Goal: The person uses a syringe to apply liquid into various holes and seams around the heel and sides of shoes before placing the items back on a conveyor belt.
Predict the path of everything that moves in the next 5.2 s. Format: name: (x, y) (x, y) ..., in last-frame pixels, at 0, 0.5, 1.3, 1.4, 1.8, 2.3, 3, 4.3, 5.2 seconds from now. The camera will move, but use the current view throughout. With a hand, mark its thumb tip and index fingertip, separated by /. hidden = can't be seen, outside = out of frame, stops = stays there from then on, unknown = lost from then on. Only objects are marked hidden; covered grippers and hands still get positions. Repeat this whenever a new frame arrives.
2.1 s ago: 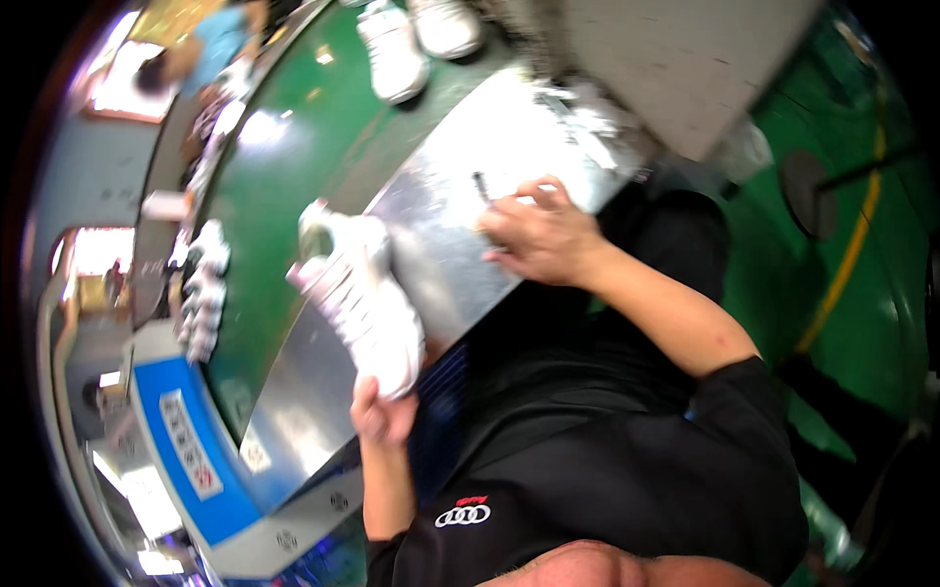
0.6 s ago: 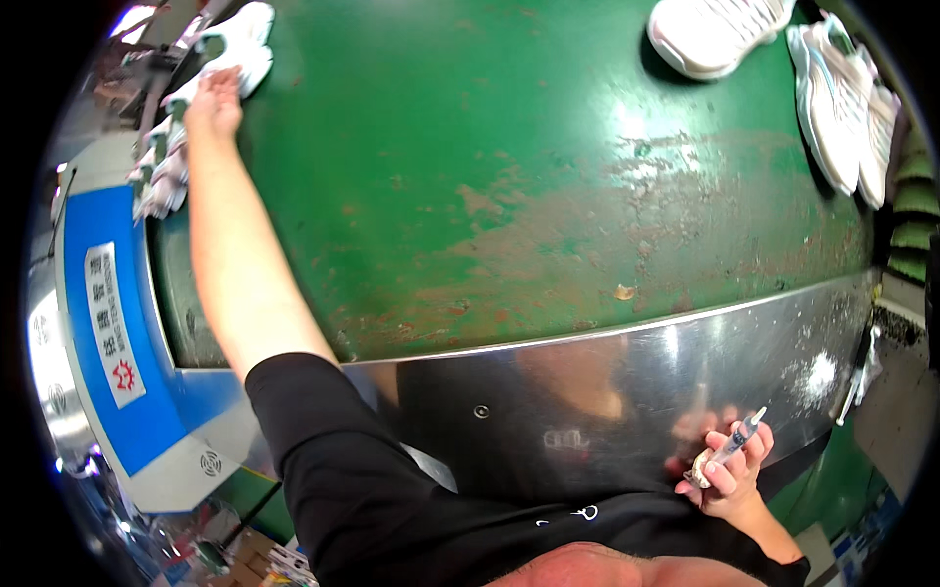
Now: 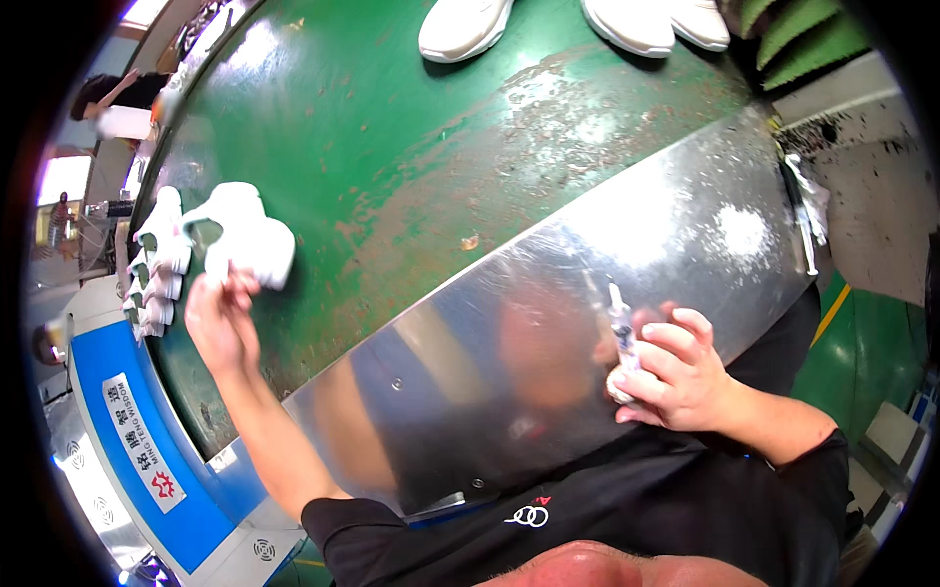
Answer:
clear syringe with taped grip: (624, 340) (691, 327) (793, 366) (808, 396) (770, 486) (760, 465) (740, 435) (741, 433) (702, 434)
pale pink sneaker: (242, 239) (615, 461) hidden hidden outside outside (690, 484) (609, 413) (549, 413)
left hand: (209, 275)/(227, 286) (591, 441)/(595, 447) (560, 394)/(533, 289) (555, 402)/(535, 298) (593, 496)/(581, 389) (587, 495)/(570, 375) (411, 389)/(464, 300) (384, 350)/(441, 300) (483, 518)/(474, 462)
right hand: (621, 412)/(619, 383) (672, 383)/(684, 329) (773, 458)/(783, 369) (802, 500)/(804, 398) unknown

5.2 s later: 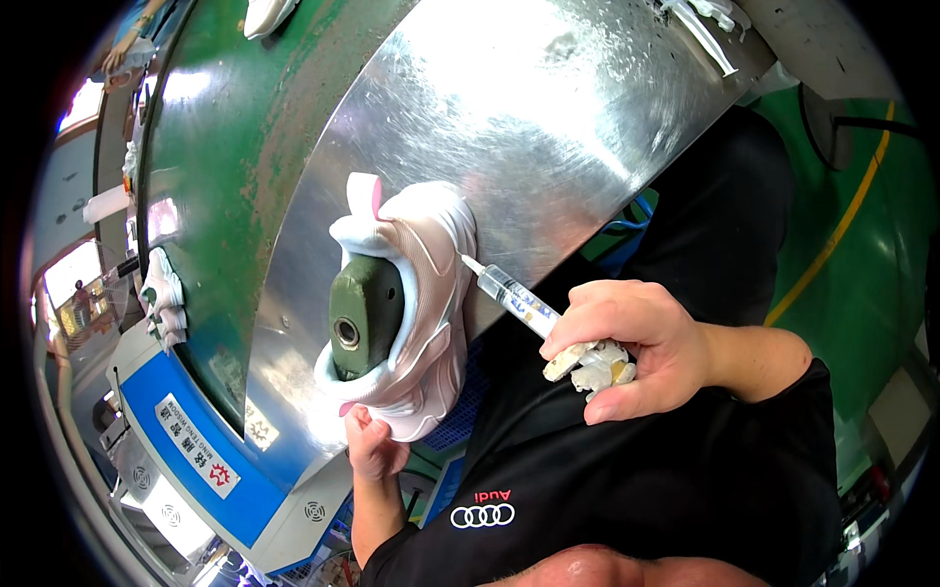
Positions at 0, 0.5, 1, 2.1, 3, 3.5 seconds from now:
clear syringe with taped grip: (535, 313) (537, 325) (545, 365) (641, 450) (667, 408) (666, 365)
pale pink sneaker: (404, 308) (410, 312) (410, 316) (436, 296) (479, 214) (475, 178)
left hand: (376, 423)/(379, 371) (411, 441)/(411, 374) (450, 451)/(456, 361) (526, 403)/(551, 326) (580, 296)/(621, 238) (590, 269)/(628, 205)
right hand: (584, 417)/(553, 354) (591, 443)/(557, 368) (601, 477)/(561, 412) (661, 564)/(644, 507) (625, 489)/(637, 469) (634, 428)/(640, 419)

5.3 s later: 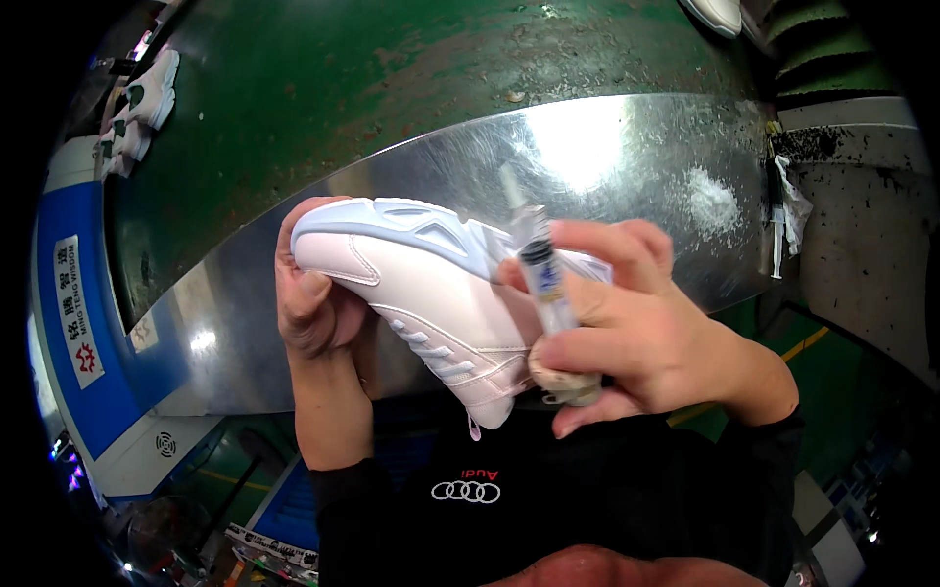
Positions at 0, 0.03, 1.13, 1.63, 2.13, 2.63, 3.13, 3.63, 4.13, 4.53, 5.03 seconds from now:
clear syringe with taped grip: (546, 291) (573, 293) (686, 263) (691, 243) (633, 245) (636, 237) (593, 233) (715, 261) (789, 317) (725, 338) (703, 328)
pale pink sneaker: (441, 301) (440, 301) outside outside stops
pale pink sneaker: (153, 91) (153, 91) (153, 91) (153, 91) (153, 91) (154, 91) (276, 205) (464, 220) (582, 302) (550, 337) (543, 339)
left hand: (318, 279)/(330, 196) (318, 279)/(329, 197) (611, 79)/(585, 65) (225, 251)/(234, 245) (128, 133)/(157, 121) (139, 123)/(146, 119) (294, 349)/(320, 368) (330, 105)/(358, 102) (463, 239)/(444, 116) (502, 343)/(490, 192) (493, 351)/(480, 203)
right hand: (574, 435)/(563, 351) (580, 437)/(564, 345) (670, 318)/(689, 273) (671, 307)/(690, 264) (601, 298)/(608, 253) (594, 291)/(612, 239) (573, 296)/(584, 232) (697, 317)/(711, 259) (802, 445)/(797, 316) (887, 425)/(771, 338) (860, 417)/(744, 321)

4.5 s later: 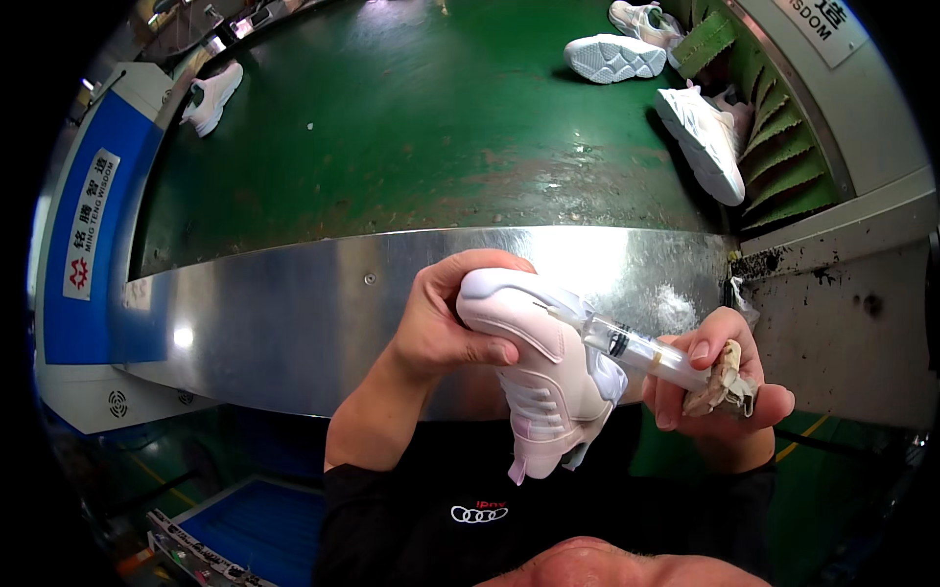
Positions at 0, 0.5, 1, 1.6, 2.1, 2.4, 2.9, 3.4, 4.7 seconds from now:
clear syringe with taped grip: (656, 360) (642, 355) (630, 385) (639, 410) (614, 387) (605, 384) (628, 413) (638, 422) (603, 400)
pale pink sneaker: (540, 367) (536, 366) (544, 331) (563, 335) (581, 309) (579, 296) (601, 299) (548, 333) (520, 363)
left hand: (509, 363)/(519, 266) (503, 365)/(512, 272) (432, 282)/(471, 227) (384, 241)/(438, 216) (391, 259)/(448, 214) (393, 260)/(440, 208) (394, 247)/(466, 216) (360, 225)/(413, 211) (413, 458)/(412, 408)
right hand: (804, 409)/(687, 356) (772, 404)/(670, 351) (708, 436)/(644, 392) (695, 474)/(655, 428) (681, 466)/(640, 409) (674, 456)/(631, 407) (695, 480)/(653, 435) (693, 484)/(658, 440) (622, 478)/(609, 427)

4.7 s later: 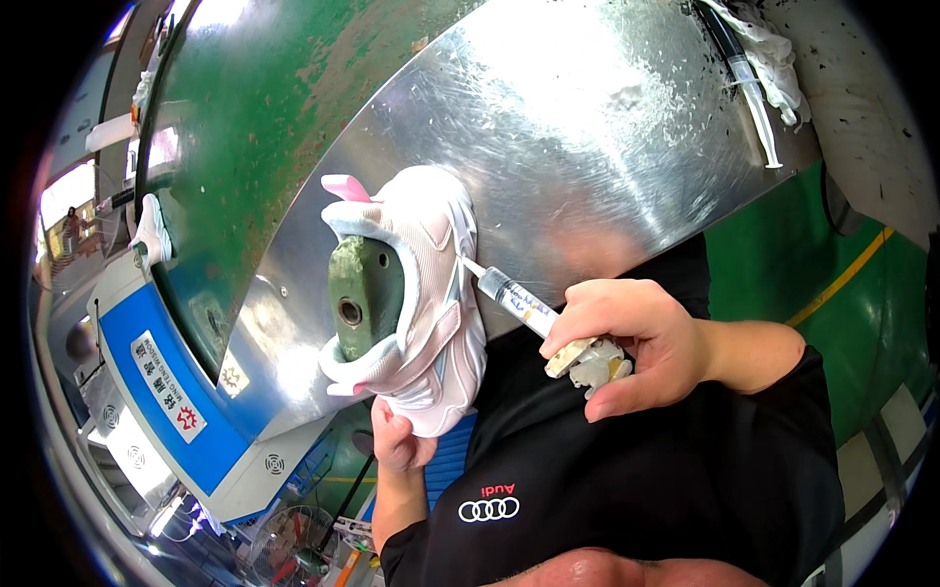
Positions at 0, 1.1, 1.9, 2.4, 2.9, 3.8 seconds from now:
clear syringe with taped grip: (529, 310) (557, 381) (671, 441) (678, 417) (666, 370) (544, 360)
pale pink sneaker: (411, 301) (426, 293) (449, 279) (455, 246) (443, 213) (412, 357)
left hand: (398, 420)/(401, 357) (463, 426)/(468, 343) (550, 379)/(578, 312) (570, 313)/(588, 248) (576, 286)/(598, 210) (385, 443)/(326, 395)
right hand: (586, 427)/(549, 350) (610, 499)/(575, 430) (683, 564)/(672, 509) (647, 525)/(657, 484) (638, 429)/(643, 418) (567, 493)/(511, 454)

